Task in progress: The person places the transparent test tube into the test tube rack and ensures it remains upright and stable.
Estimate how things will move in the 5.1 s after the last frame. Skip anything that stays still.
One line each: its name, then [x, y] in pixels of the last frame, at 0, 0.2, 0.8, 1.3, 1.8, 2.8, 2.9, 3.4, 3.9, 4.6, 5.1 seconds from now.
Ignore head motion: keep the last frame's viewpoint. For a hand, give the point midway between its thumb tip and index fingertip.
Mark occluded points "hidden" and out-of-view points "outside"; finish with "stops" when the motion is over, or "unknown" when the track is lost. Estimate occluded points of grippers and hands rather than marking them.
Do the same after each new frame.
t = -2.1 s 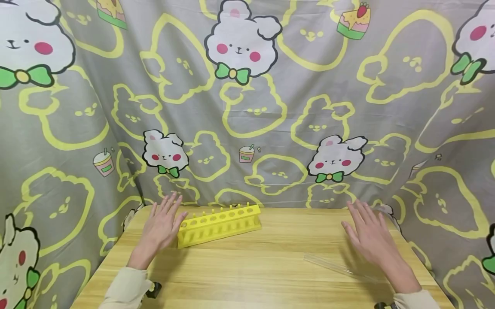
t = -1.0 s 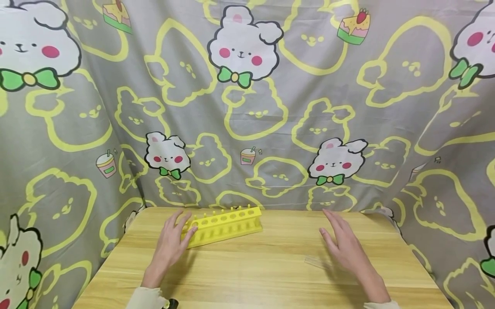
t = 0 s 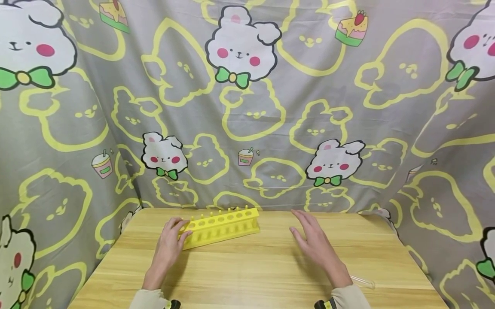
yellow test tube rack: [219, 227] [219, 227] [219, 227] [219, 227] [219, 227] [218, 228] [218, 228] [219, 229] [221, 231] [226, 235] [232, 237]
left hand: [189, 229] [189, 229] [189, 228] [189, 228] [189, 229] [189, 229] [189, 228] [190, 229] [192, 231] [197, 234] [202, 235]
right hand: [293, 221] [285, 218] [264, 217] [254, 216] [245, 215] [243, 216] [243, 216] [244, 217] [247, 219] [255, 224] [261, 227]

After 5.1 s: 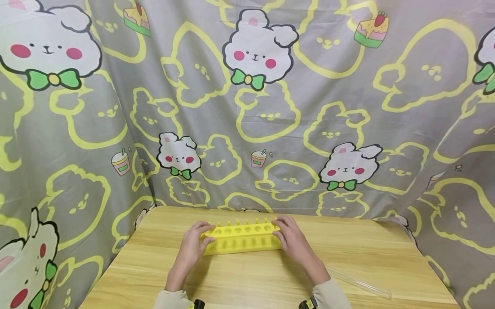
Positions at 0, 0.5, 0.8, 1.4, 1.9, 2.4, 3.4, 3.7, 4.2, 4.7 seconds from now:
yellow test tube rack: [244, 238] [249, 239] [252, 240] [256, 244] [258, 244] [261, 245] [267, 244] stops
left hand: [214, 234] [220, 236] [223, 236] [227, 239] [229, 239] [231, 240] stops
right hand: [273, 229] [280, 232] [283, 234] [289, 239] [292, 240] [294, 241] [326, 249] [337, 253] [341, 266] [345, 276]

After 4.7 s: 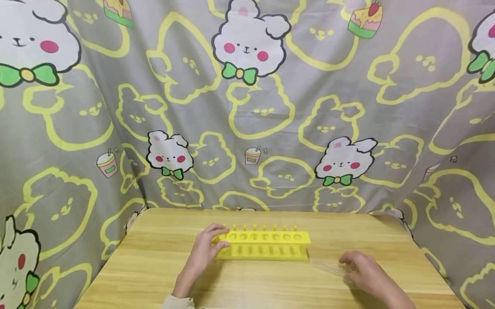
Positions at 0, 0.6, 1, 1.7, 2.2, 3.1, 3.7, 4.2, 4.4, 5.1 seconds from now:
transparent test tube: [348, 274] [347, 274] [347, 274] [351, 268] [356, 261] [360, 252] [358, 243] [355, 235] [353, 232] [351, 224]
right hand: [344, 273] [346, 277] [344, 278] [350, 273] [355, 267] [354, 249] [353, 233] [352, 222] [352, 221] [354, 215]

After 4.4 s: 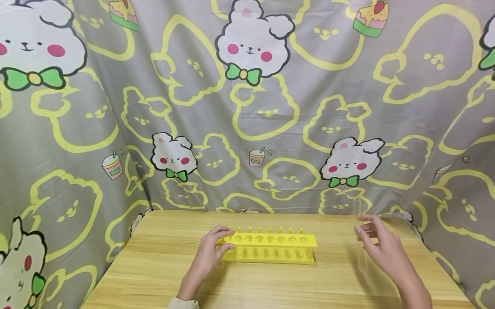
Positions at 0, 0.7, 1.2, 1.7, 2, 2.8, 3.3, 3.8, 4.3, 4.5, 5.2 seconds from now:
transparent test tube: [360, 235] [359, 227] [356, 222] [352, 220] [349, 219] [342, 217] [338, 215] [335, 215] [331, 217] [330, 218] [324, 216]
right hand: [359, 223] [362, 218] [359, 216] [356, 216] [352, 216] [344, 213] [340, 213] [336, 214] [333, 215] [332, 215] [326, 215]

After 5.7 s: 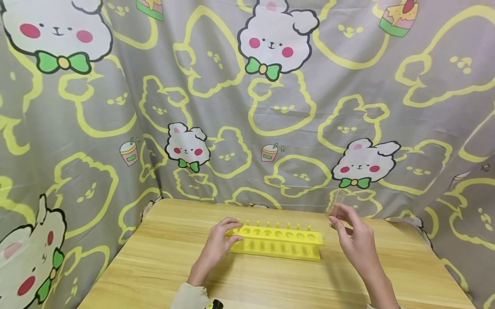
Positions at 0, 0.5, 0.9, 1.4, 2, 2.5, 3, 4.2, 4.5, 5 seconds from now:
transparent test tube: [333, 215] [328, 213] [327, 212] [324, 212] [321, 212] [317, 211] [314, 212] [309, 211] [306, 211] [304, 211]
right hand: [334, 214] [329, 212] [327, 211] [325, 212] [321, 212] [317, 210] [315, 211] [309, 211] [307, 211] [304, 210]

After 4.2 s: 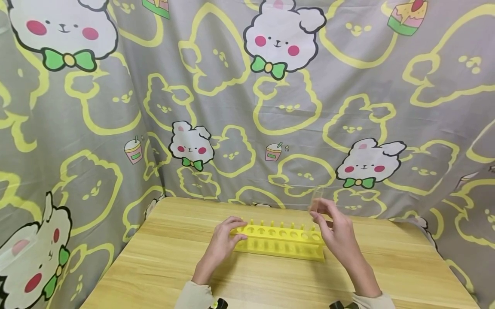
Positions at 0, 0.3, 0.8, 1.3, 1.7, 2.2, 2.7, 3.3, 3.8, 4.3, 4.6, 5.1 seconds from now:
transparent test tube: [314, 211] [311, 211] [309, 210] [308, 210] [306, 210] [302, 209] [298, 210] [294, 210] [290, 214] [289, 215] [288, 218] [288, 222]
right hand: [314, 210] [312, 211] [309, 210] [308, 210] [306, 211] [303, 210] [298, 210] [293, 211] [289, 214] stops

